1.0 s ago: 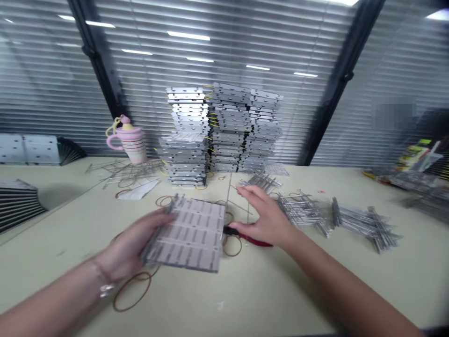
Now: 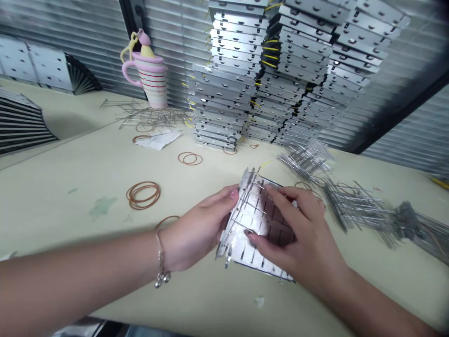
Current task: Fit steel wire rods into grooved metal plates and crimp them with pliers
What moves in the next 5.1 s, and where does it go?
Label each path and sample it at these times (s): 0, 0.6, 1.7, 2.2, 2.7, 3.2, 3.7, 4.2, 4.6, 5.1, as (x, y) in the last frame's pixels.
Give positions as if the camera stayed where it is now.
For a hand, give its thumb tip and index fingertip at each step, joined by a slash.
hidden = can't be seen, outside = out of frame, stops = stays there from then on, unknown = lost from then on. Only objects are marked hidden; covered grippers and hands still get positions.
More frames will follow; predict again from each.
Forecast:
red-handled pliers: hidden hidden hidden (278, 212) (290, 221) (278, 234) (262, 223) (278, 219) (261, 227) (288, 239)
grooved metal plate: (256, 227) (261, 220) (268, 227) (223, 267) (209, 294) (214, 292) (221, 265) (219, 264) (221, 272) (146, 272)
steel wire rod frame: (255, 220) (258, 215) (260, 222) (220, 256) (208, 278) (211, 273) (219, 252) (221, 260) (223, 271) (160, 261)
left hand: (244, 193)/(255, 186) (248, 195)/(257, 181) (254, 199)/(251, 168) (248, 223)/(254, 225) (237, 238)/(246, 247) (236, 235)/(243, 248) (235, 225)/(242, 235) (228, 227)/(243, 239) (236, 227)/(239, 246) (220, 251)/(237, 258)
right hand: (253, 231)/(266, 189) (259, 234)/(272, 186) (247, 240)/(260, 196) (298, 244)/(291, 223) (309, 233)/(297, 227) (308, 246)/(297, 239) (283, 220)/(277, 211) (296, 219)/(291, 216) (285, 226)/(283, 225) (303, 232)/(293, 223)

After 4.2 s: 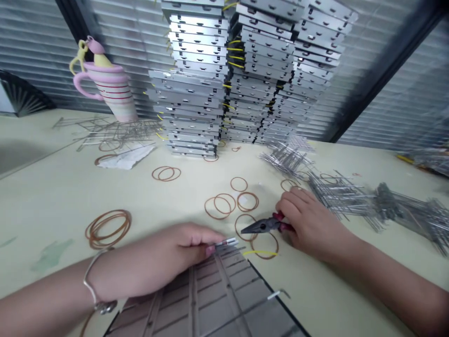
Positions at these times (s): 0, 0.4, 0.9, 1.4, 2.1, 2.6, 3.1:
red-handled pliers: (269, 225) (254, 238) (282, 251) (242, 273) (247, 210) (238, 211) (240, 212)
grooved metal plate: (207, 301) (209, 315) outside outside (150, 312) (163, 25) (190, 65)
steel wire rod frame: (209, 295) (211, 311) (125, 325) outside (156, 301) (164, 28) (189, 64)
left hand: (214, 251)/(233, 262) (222, 251)/(228, 271) (204, 289)/(226, 290) (197, 335)/outside (183, 309)/(216, 278) (93, 18)/outside (171, 54)/(146, 59)
right hand: (287, 223)/(281, 221) (277, 234)/(274, 233) (294, 240)/(283, 233) (271, 241)/(243, 235) (267, 211)/(259, 206) (250, 223)/(245, 210) (249, 221)/(244, 210)

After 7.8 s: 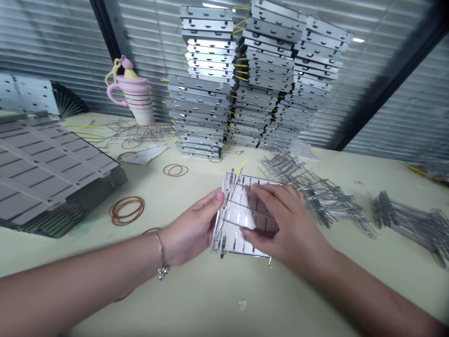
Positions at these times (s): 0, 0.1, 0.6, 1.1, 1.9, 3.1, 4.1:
red-handled pliers: hidden hidden hidden hidden hidden (263, 218) (246, 230)
grooved metal plate: (246, 216) (245, 216) (249, 220) (248, 225) (249, 226) (193, 293) (188, 297)
steel wire rod frame: (242, 213) (242, 212) (244, 216) (241, 220) (241, 222) (189, 281) (186, 281)
left hand: (230, 194)/(241, 189) (229, 194)/(240, 189) (230, 196)/(228, 180) (230, 198)/(229, 183) (239, 205)/(239, 183) (208, 235)/(224, 240) (209, 237)/(223, 247)
right hand: (250, 227)/(250, 191) (250, 226)/(251, 191) (252, 227)/(250, 193) (251, 238)/(243, 202) (245, 244)/(240, 207) (279, 221)/(272, 220) (263, 227)/(261, 223)

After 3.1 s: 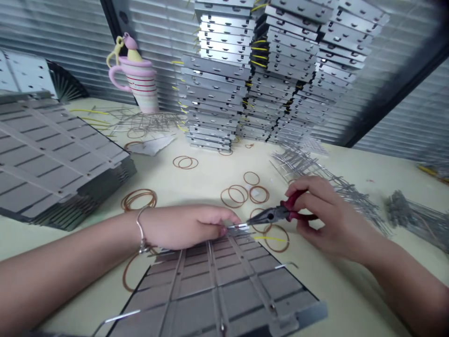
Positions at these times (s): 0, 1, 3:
red-handled pliers: (280, 214) (260, 225) (265, 235)
right hand: (298, 218)/(292, 216) (278, 223)/(276, 219) (274, 214)/(268, 212)

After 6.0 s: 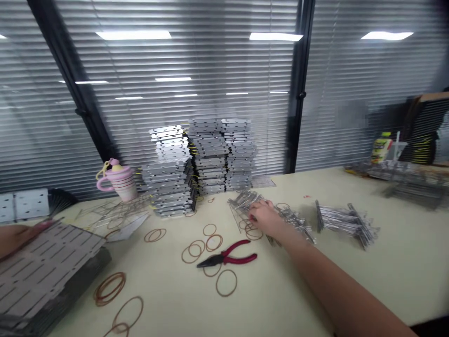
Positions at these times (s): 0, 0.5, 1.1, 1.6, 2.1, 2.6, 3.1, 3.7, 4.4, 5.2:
red-handled pliers: (226, 256) (226, 256) hidden hidden hidden hidden (232, 258) (235, 257) (228, 276) (225, 278)
grooved metal plate: hidden hidden (212, 262) (210, 264) (210, 263) (208, 264) (196, 297) outside outside outside
steel wire rod frame: (250, 208) (259, 196) (209, 258) (209, 260) (206, 264) (202, 265) (191, 294) (175, 336) outside outside
right hand: (247, 220)/(249, 216) (254, 199)/(257, 199) (220, 274)/(212, 240) (220, 274)/(213, 241) (219, 277)/(206, 247) (210, 280)/(202, 248) (241, 266)/(242, 265) (250, 255)/(241, 256) (237, 266)/(236, 262) (237, 270)/(233, 267)

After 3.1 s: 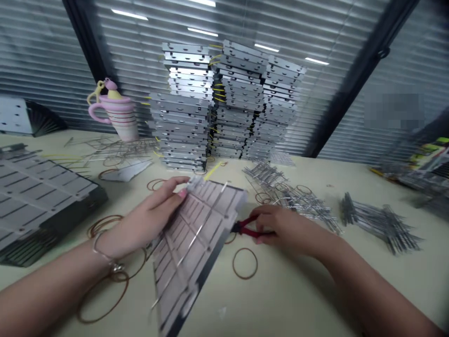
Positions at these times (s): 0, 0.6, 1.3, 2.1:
red-handled pliers: (247, 227) (253, 228) (238, 244) (234, 244)
grooved metal plate: (213, 265) (187, 312) (188, 317) (174, 324)
steel wire rod frame: (206, 260) (183, 300) (185, 303) (173, 311)
right hand: (259, 239)/(259, 237) (274, 231)/(263, 229) (252, 237)/(252, 233) (252, 241)/(248, 237)

